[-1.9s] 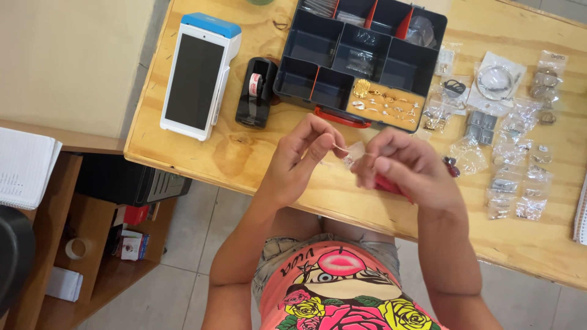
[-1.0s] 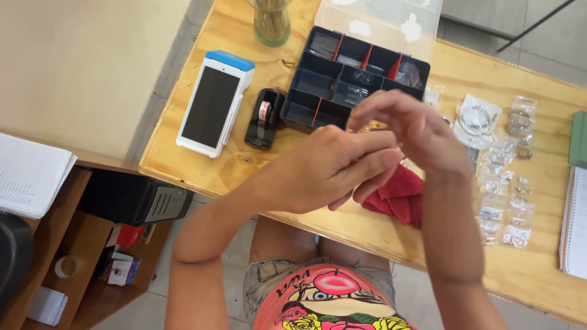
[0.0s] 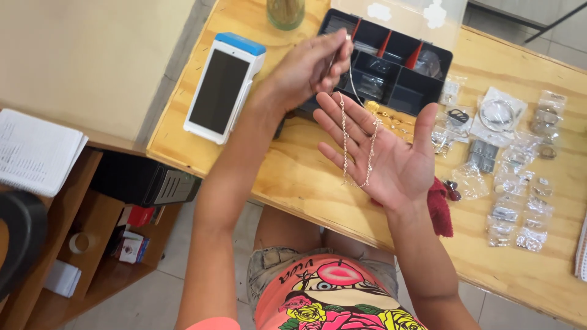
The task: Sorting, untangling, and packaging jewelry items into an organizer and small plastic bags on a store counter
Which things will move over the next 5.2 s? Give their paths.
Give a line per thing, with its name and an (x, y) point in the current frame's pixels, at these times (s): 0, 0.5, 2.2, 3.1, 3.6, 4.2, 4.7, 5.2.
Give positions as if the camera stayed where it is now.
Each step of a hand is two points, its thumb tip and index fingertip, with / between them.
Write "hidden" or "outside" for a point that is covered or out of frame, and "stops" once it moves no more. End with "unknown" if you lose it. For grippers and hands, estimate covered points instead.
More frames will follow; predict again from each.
silver link chain: (360, 170) (385, 174) hidden (378, 165) (410, 122) hidden hidden (305, 151)
red polishing cloth: (439, 206) hidden (390, 122) (400, 164) (394, 197) (396, 209) stops
small clear zip bag: (371, 86) (371, 86) (371, 86) (371, 86) (371, 86) (371, 86) (371, 86) (372, 114)
left hand: (345, 31)/(344, 57) (362, 102)/(376, 101) (417, 46)/(476, 8) (468, 59)/(515, 56) (459, 66)/(484, 65) (374, 138)/(380, 144) (317, 170)/(315, 167) (309, 192)/(310, 179)
right hand: (435, 104)/(337, 97) (487, 108)/(374, 92) (397, 138)/(395, 89) (444, 123)/(406, 118) (400, 187)/(372, 155) (392, 189)/(395, 167) (388, 139)/(387, 131) (381, 82)/(375, 86)

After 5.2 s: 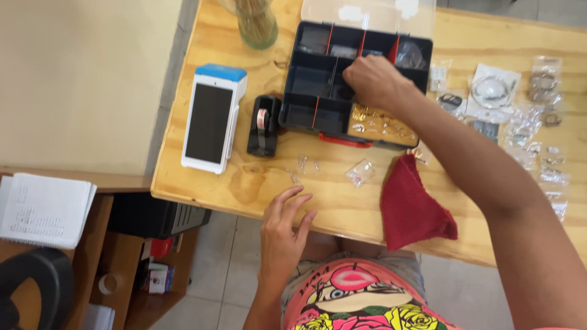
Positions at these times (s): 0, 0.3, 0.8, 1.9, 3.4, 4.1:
silver link chain: (304, 168) (304, 168) (304, 168) (304, 168) (310, 162) (414, 113)
small clear zip bag: (362, 125) (365, 145) (370, 180) (347, 183) (228, 201) (329, 164)
left hand: (311, 211)/(310, 198) (312, 210)/(313, 199) (383, 201)/(352, 179) (328, 190)/(324, 190) (226, 210)/(244, 208) (370, 168)/(367, 128)
right hand: (365, 84)/(360, 90) (365, 82)/(362, 88) (374, 180)/(379, 173) (358, 190)/(361, 185) (321, 160)/(320, 153) (460, 97)/(469, 73)

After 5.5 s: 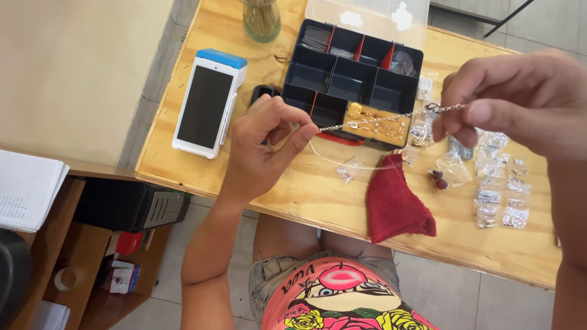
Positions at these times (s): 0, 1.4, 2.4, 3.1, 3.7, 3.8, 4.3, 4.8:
silver link chain: (376, 122) (544, 51) hidden (379, 76) (363, 151) (368, 176) hidden hidden
small clear zip bag: hidden (333, 104) (350, 111) (347, 112) (356, 150) (362, 175) (383, 167) (480, 200)
left hand: (313, 126)/(306, 133) (351, 130)/(332, 127) (373, 136)/(352, 131) (371, 135)/(350, 133) (361, 181)/(341, 153) (340, 211)/(339, 181) (401, 185)/(393, 154) (390, 184)/(392, 183)
right hand: (464, 113)/(449, 124) outside unknown

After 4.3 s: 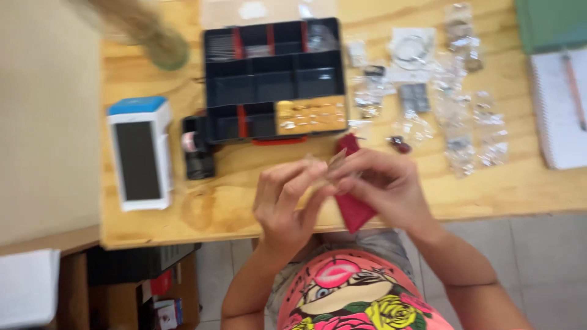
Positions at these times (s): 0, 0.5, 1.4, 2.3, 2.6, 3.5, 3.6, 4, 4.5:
thin silver chain: (308, 175) (308, 175) (308, 175) (300, 203) hidden hidden hidden (298, 171) hidden
small clear plastic bag: (310, 171) (310, 171) (310, 171) (297, 198) (288, 186) (289, 175) (290, 174) (296, 169) (293, 159)
small clear zip bag: (326, 171) (460, 151) (480, 71) stops
left hand: (334, 197)/(317, 167) (341, 184)/(343, 182) (318, 188)/(302, 172) (285, 199)/(290, 195) (281, 192)/(280, 187) (287, 186)/(286, 186) (287, 186)/(286, 185) (270, 175)/(265, 169) (291, 172)/(287, 165)
right hand: (336, 183)/(336, 171) (474, 149)/(466, 151) (383, 133)/(381, 128) (297, 191)/(298, 178) (285, 194)/(295, 181) (292, 182)/(291, 179) (293, 180)/(291, 178) (306, 162)/(306, 163) (296, 157)/(295, 156)

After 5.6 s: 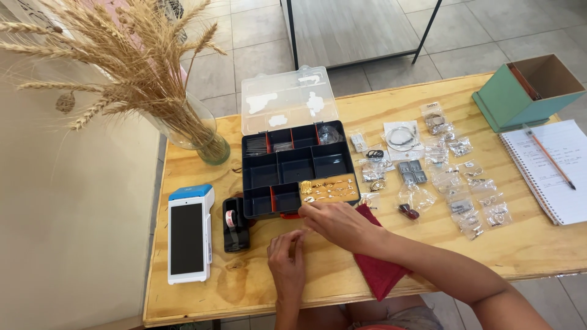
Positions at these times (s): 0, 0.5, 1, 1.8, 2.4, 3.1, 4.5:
thin silver chain: hidden (311, 244) (311, 244) (309, 248) (276, 239) (294, 255) (288, 206)
red polishing cloth: (381, 268) (381, 268) (381, 268) (381, 268) (381, 268) (381, 268) (330, 234)
small clear plastic bag: hidden hidden (291, 168) (289, 180) stops
left hand: (302, 238)/(303, 234) (300, 237)/(296, 228) (286, 237)/(284, 233) (301, 247)/(297, 244) (248, 222)/(243, 222) (256, 265)/(254, 259) (308, 241)/(308, 244)
right hand: (306, 223)/(307, 218) (306, 228)/(303, 227) (289, 162)/(286, 158) (355, 255)/(349, 254) (299, 232)/(278, 263) (324, 249)/(324, 243) (305, 217)/(298, 201)

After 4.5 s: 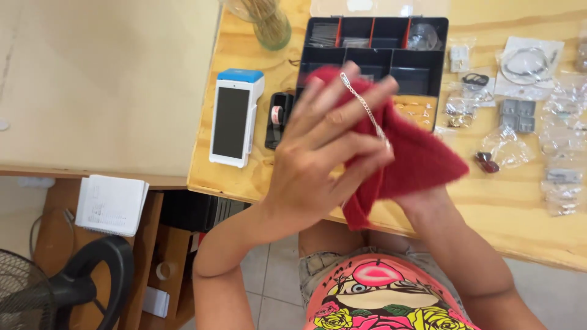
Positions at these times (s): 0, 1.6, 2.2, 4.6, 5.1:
thin silver chain: (365, 108) (362, 128) (381, 174) hidden hidden
red polishing cloth: (399, 156) (401, 217) (391, 205) hidden (376, 214)
right hand: (378, 128)/(374, 108) (410, 199)/(399, 194) (400, 175)/(360, 180) unknown

